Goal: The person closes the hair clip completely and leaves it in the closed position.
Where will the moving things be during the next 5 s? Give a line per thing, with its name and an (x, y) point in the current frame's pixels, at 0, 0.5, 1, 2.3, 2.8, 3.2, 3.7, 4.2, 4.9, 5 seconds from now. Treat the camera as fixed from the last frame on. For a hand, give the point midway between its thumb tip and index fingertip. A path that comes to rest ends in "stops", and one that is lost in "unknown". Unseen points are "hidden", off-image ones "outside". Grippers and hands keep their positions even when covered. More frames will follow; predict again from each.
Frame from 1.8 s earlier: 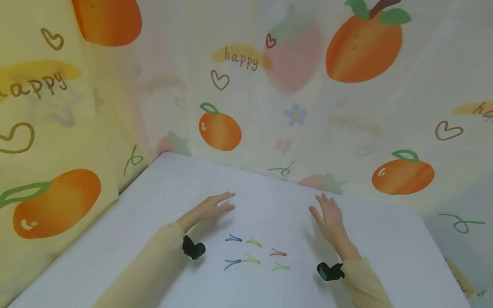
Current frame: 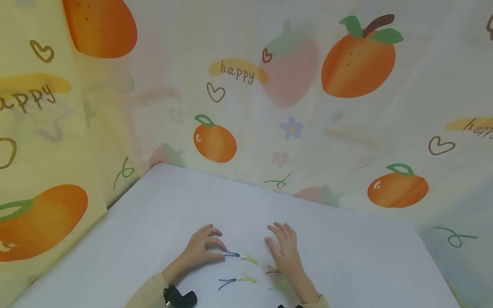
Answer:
right hand: (261, 233) (235, 253) stops

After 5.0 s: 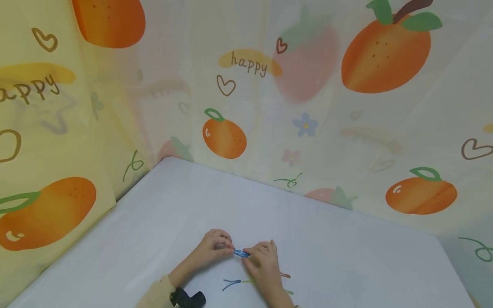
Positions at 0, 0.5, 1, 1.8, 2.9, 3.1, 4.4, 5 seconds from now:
left hand: (229, 250) (228, 251) (228, 251) (227, 254) (226, 254) (226, 254) (227, 249) (249, 256)
right hand: (238, 255) (238, 255) (239, 254) (237, 260) (238, 259) (240, 256) (259, 263) (260, 262)

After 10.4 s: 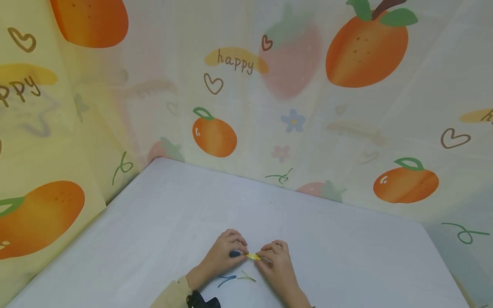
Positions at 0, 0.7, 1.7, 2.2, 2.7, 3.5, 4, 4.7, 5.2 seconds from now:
left hand: (243, 253) (244, 256) (244, 260) (244, 260) (245, 257) (266, 263) stops
right hand: (251, 257) (252, 258) (258, 255) (278, 267) stops

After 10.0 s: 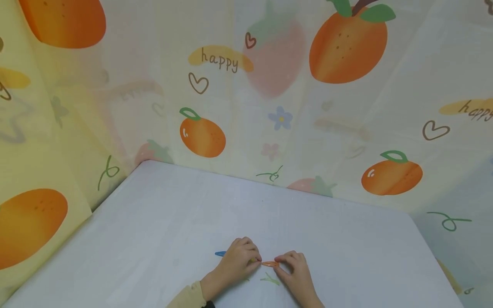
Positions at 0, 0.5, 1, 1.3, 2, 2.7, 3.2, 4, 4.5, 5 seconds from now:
left hand: (257, 259) (256, 259) (257, 260) (258, 262) (260, 276) (260, 272) (261, 270) (263, 271) stops
right hand: (270, 262) (270, 270) (270, 280) (270, 280) (271, 277) (271, 275) (270, 276) (273, 273) stops

